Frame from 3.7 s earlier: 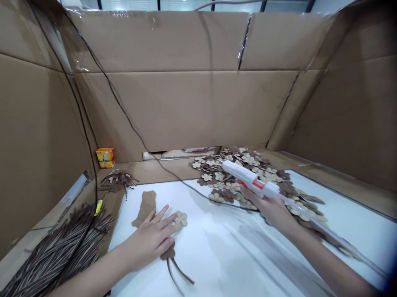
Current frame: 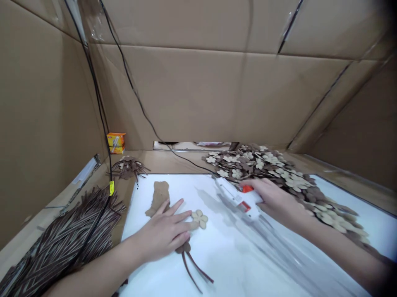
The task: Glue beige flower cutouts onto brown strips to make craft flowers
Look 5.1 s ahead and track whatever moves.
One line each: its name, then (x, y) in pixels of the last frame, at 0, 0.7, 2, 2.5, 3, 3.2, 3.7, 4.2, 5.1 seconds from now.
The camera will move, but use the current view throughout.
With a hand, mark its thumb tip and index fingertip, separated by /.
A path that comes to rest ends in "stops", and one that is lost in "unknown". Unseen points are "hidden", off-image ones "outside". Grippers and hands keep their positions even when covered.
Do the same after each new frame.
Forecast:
white hot glue gun with red trigger: (239, 199) (232, 208) (241, 203) stops
thin brown strip: hidden hidden hidden hidden (122, 197) (189, 210) (202, 210) (217, 216) (201, 212)
left hand: (189, 234)/(201, 229) (196, 245)/(208, 228) (192, 234)/(199, 224) (111, 212)/(113, 207) (134, 171)/(134, 178) (197, 196)/(190, 207) (191, 202)/(189, 195) (220, 219)/(220, 223) (207, 206)/(203, 213)
right hand: (261, 201)/(241, 188) (244, 199)/(225, 193) unknown

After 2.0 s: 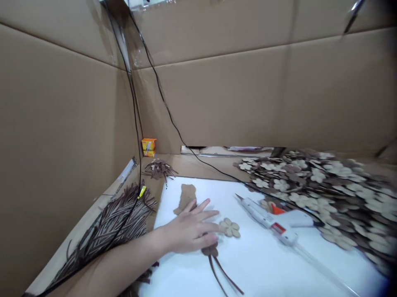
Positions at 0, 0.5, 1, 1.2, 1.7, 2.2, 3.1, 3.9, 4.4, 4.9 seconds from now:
thin brown strip: hidden hidden (156, 192) (215, 212) (230, 216) (247, 224) (229, 218) (236, 232) (238, 235) (242, 235)
left hand: (219, 239)/(228, 232) (145, 205)/(147, 201) (165, 171)/(165, 178) (223, 200)/(217, 210) (218, 206)/(216, 200) (250, 228)/(251, 232) (235, 212)/(231, 220) (242, 224)/(240, 235) (244, 228)/(245, 239) (251, 237)/(247, 241)

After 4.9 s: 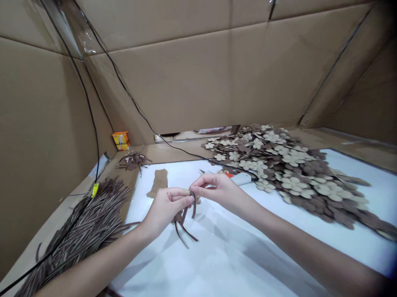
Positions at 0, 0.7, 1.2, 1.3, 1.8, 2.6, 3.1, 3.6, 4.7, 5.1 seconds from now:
thin brown strip: (192, 196) (191, 203) (193, 204) (193, 204) (193, 204) (196, 204) stops
left hand: (196, 196)/(197, 201) (198, 196)/(197, 204) (200, 201)/(197, 206) (201, 203)/(196, 205) (199, 201)/(198, 203) (192, 195)/(190, 199) (203, 195)/(199, 208) (205, 202)/(203, 208) (198, 204)/(186, 198) (197, 205)/(187, 198)

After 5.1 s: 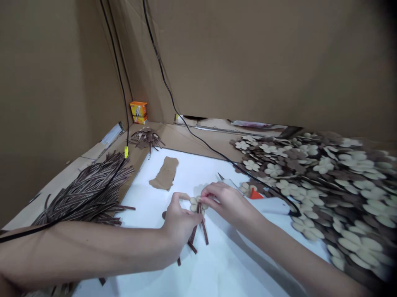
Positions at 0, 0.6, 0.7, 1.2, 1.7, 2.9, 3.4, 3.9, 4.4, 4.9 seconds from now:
left hand: (200, 215)/(191, 202) (201, 218)/(191, 202) (201, 219)/(191, 202) (200, 220)/(190, 202) (200, 222)/(190, 204) (200, 223)/(191, 206) (201, 222)/(192, 207) (194, 212)/(182, 198) (188, 209)/(183, 202) (189, 214)/(182, 218)
right hand: (202, 197)/(202, 201) (203, 201)/(195, 203) (203, 203)/(196, 203) (207, 204)/(196, 206) (199, 206)/(195, 205) (201, 206)/(195, 209) (201, 207)/(195, 211) (205, 200)/(194, 203) (202, 204)/(197, 201) (203, 212)/(192, 203)

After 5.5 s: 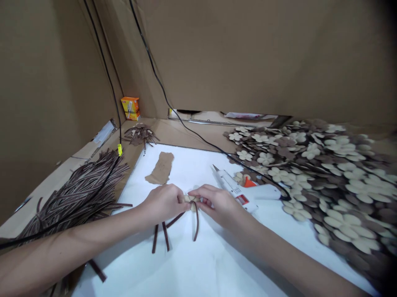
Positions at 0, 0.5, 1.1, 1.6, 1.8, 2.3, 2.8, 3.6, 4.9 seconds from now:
left hand: (189, 204)/(181, 211) (192, 200)/(178, 206) (191, 200)/(178, 205) (187, 198)/(178, 208) (187, 198)/(179, 207) (186, 194)/(180, 201) (186, 209)/(181, 210) (183, 210)/(179, 219) (177, 192)/(166, 205)
right hand: (201, 204)/(188, 198) (199, 201)/(190, 199) (201, 202)/(190, 200) (198, 201)/(191, 199) (198, 200)/(191, 197) (197, 202)/(189, 202) (205, 209)/(187, 201) (195, 208)/(186, 203) (205, 212)/(184, 199)

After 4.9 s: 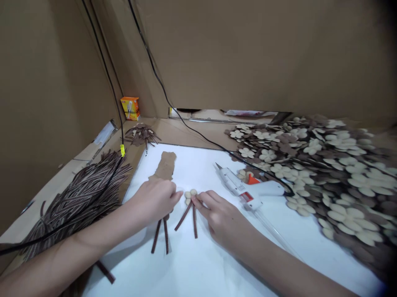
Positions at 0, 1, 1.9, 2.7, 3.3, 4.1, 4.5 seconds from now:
beige flower cutout: (192, 197) (203, 191) (207, 194) (201, 183) (198, 184) stops
thin brown strip: (192, 207) (200, 201) (202, 210) (196, 195) stops
left hand: (182, 191)/(171, 205) (203, 189)/(194, 183) (205, 197)/(198, 189) (203, 190)/(196, 191) (199, 188)/(191, 195) (199, 189)/(193, 194) (201, 193)/(196, 195)
right hand: (211, 211)/(189, 199) (210, 189)/(207, 178) (207, 201)/(207, 205) (202, 185)/(201, 198) (199, 185)/(200, 196) (199, 188)/(197, 188) (202, 190)/(199, 189)

